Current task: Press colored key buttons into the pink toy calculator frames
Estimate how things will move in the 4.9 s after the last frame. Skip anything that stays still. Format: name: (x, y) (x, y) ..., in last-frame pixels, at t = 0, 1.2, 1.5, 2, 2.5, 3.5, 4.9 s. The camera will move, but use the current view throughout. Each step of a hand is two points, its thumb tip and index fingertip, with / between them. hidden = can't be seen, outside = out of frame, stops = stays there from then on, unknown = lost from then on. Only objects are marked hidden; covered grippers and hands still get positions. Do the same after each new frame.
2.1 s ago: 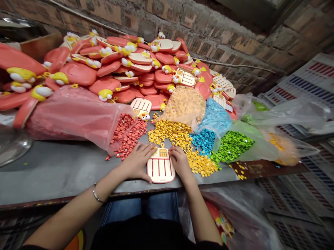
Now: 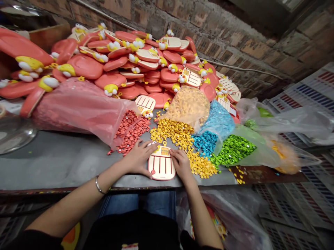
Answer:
right hand: (172, 155)/(168, 154) (144, 132)/(142, 131) (145, 131)/(143, 132) (148, 130)/(146, 131) (172, 149)/(171, 152) (156, 156)/(154, 154) (153, 135)/(148, 134)

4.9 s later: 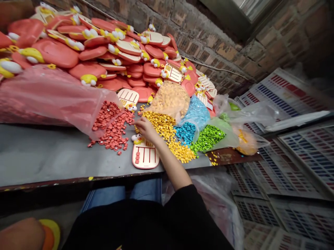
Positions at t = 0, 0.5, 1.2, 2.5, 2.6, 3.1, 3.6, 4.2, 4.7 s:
right hand: (137, 125)/(132, 125) (156, 142)/(155, 143) (156, 148)/(156, 145) (145, 130)/(143, 130) (146, 129)/(143, 129) (160, 136)/(158, 136) (156, 145)/(153, 147) (155, 140)/(153, 139) (156, 138)/(155, 137)

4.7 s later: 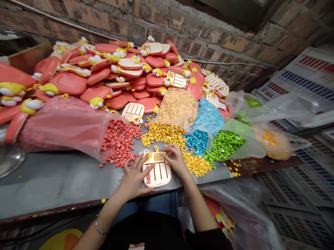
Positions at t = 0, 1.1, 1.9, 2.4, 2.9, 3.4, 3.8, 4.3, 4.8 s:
right hand: (164, 153)/(163, 152) (159, 159)/(156, 158) (161, 160)/(159, 161) (165, 151)/(162, 151) (162, 152)/(160, 153) (154, 163)/(152, 162) (189, 148)/(188, 147) (171, 151)/(168, 152) (162, 161)/(160, 163)

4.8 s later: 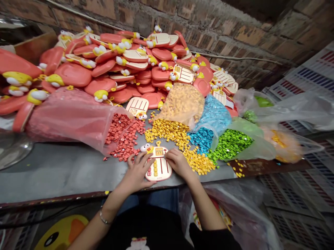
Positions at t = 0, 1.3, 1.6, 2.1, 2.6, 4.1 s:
right hand: (165, 157)/(163, 159) (166, 149)/(164, 151) (165, 155)/(164, 156) (191, 146)/(189, 145) (192, 144)/(189, 142) (192, 141)/(190, 140)

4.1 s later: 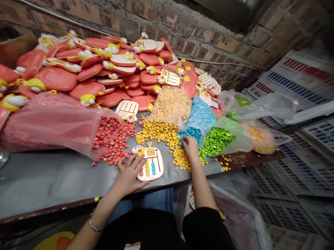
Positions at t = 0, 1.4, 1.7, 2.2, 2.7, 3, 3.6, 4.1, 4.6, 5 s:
right hand: (183, 141)/(180, 140) (171, 147)/(168, 145) (184, 140)/(182, 138) (185, 141)/(182, 141) (159, 147)/(158, 147) (158, 152)/(155, 154) (159, 152)/(156, 154) (158, 152)/(155, 151) (157, 152)/(159, 152) (158, 151)/(160, 151)

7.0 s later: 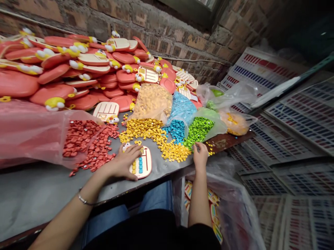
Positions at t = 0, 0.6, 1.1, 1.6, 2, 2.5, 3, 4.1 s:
right hand: (194, 145)/(192, 143) (187, 138)/(186, 138) (172, 141)/(173, 137) (145, 149)/(140, 148) (150, 155)/(144, 151) (145, 149)/(142, 151) (184, 143)/(181, 141) (148, 146)/(148, 149)

